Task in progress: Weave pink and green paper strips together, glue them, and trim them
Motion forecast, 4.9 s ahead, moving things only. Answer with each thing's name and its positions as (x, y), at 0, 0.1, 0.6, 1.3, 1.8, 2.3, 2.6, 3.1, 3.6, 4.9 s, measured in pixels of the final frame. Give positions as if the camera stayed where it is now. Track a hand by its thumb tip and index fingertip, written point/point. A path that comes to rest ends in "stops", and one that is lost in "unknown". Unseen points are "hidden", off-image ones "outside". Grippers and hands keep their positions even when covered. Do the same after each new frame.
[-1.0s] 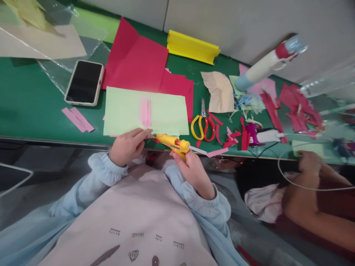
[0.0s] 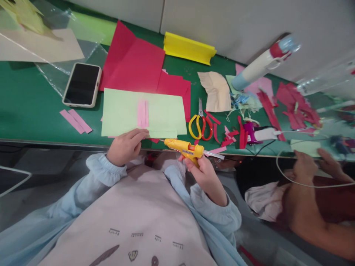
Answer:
yellow hot glue gun: (186, 149) (185, 149) (181, 144) (181, 144) (181, 144) (185, 143) (195, 137) (192, 135) (186, 136) (183, 134)
right hand: (185, 158)/(181, 160) (185, 157)/(181, 158) (182, 154)/(178, 156) (182, 154)/(177, 156) (182, 154)/(177, 156) (185, 152)/(180, 154) (193, 148)/(188, 149) (190, 146)/(184, 148) (185, 146)/(180, 148) (181, 143)/(177, 141)

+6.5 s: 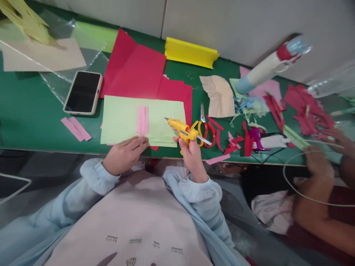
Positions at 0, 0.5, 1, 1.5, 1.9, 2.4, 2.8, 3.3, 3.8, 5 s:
yellow hot glue gun: (183, 130) (184, 130) (184, 129) (183, 129) (188, 131) (182, 135) (176, 138) stops
left hand: (138, 149)/(151, 145) (138, 149)/(151, 144) (139, 149)/(151, 145) (140, 150)/(151, 145) (139, 150)/(151, 145) (139, 150)/(153, 145) (138, 150)/(152, 145) (138, 150)/(153, 144) (138, 150)/(151, 144) (149, 156)/(154, 154)
right hand: (181, 138)/(178, 136) (182, 137)/(179, 136) (182, 138)/(179, 136) (182, 138)/(179, 136) (186, 140)/(181, 138) (182, 144)/(176, 142) (177, 147)/(171, 145) (178, 146)/(172, 146) stops

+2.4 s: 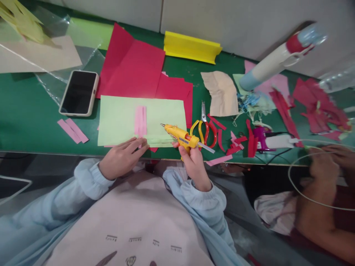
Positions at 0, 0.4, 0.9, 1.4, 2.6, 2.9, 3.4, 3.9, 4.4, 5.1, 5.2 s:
yellow hot glue gun: (181, 137) (174, 140) (177, 138) stops
left hand: (137, 152)/(151, 146) (136, 152)/(150, 146) (136, 152)/(151, 146) (136, 152)/(150, 146) (147, 158)/(152, 156) (157, 153)/(159, 148) (157, 156)/(156, 156) (152, 175)/(152, 176) (140, 158)/(143, 154) (149, 159)/(151, 152) (149, 158)/(150, 153)

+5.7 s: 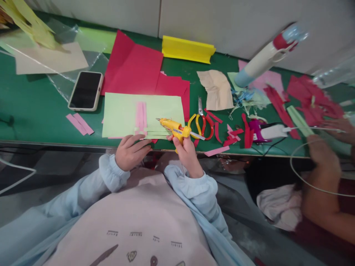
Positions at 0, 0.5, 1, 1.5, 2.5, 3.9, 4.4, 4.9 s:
yellow hot glue gun: (175, 128) (175, 128) (174, 128) (144, 124) (147, 123) (183, 117) (170, 122) (180, 116)
pair of pink paper strips: (141, 117) (141, 117) (139, 121) (136, 121) stops
left hand: (149, 148)/(151, 149) (146, 151)/(152, 151) (142, 147)/(147, 151) (139, 152)/(143, 155) (145, 163)/(148, 161) (145, 134)/(146, 134) (147, 136)/(147, 133) (142, 132)/(144, 131)
right hand: (175, 138)/(173, 135) (175, 138)/(172, 136) (175, 138)/(172, 135) (146, 133)/(145, 131) (150, 132)/(147, 130) (181, 125)/(179, 122) (170, 130)/(169, 128) (178, 126)/(175, 125)

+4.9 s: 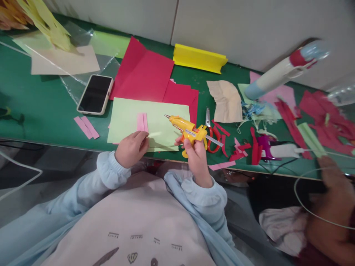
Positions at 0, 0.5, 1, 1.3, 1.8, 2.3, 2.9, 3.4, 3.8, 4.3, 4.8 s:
yellow hot glue gun: (187, 129) (172, 146) (166, 146) (166, 147) (166, 147) (166, 147) (168, 147) (165, 146) (165, 147) (167, 145) (171, 145)
light green paper strip: (158, 144) (153, 146) (149, 145) (149, 145) (148, 144) (145, 141) stops
left hand: (147, 140)/(149, 139) (141, 139)/(145, 138) stops
right hand: (185, 139)/(182, 137) (174, 155)/(172, 156) (170, 155)/(169, 153) (169, 155)/(169, 153) (169, 155)/(169, 152) (169, 155)/(169, 153) (171, 156)/(171, 155) (168, 154)/(168, 152) (169, 155)/(169, 152) (170, 153)/(169, 150) (173, 154)/(172, 152)

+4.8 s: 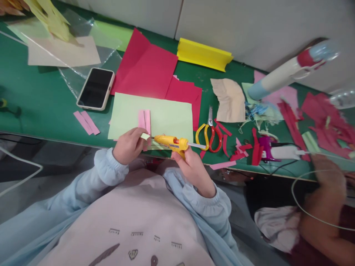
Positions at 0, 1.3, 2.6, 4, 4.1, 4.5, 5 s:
yellow hot glue gun: (172, 143) hidden (174, 132) (155, 133) (155, 133) (155, 133) (158, 131)
light green paper strip: (146, 137) (160, 143) (155, 143) (149, 146) stops
left hand: (141, 138)/(147, 134) (149, 141)/(149, 142) (130, 138)/(135, 137) (143, 149)/(143, 146) (143, 148)/(143, 145) (142, 148)/(143, 144) (139, 147)/(140, 143)

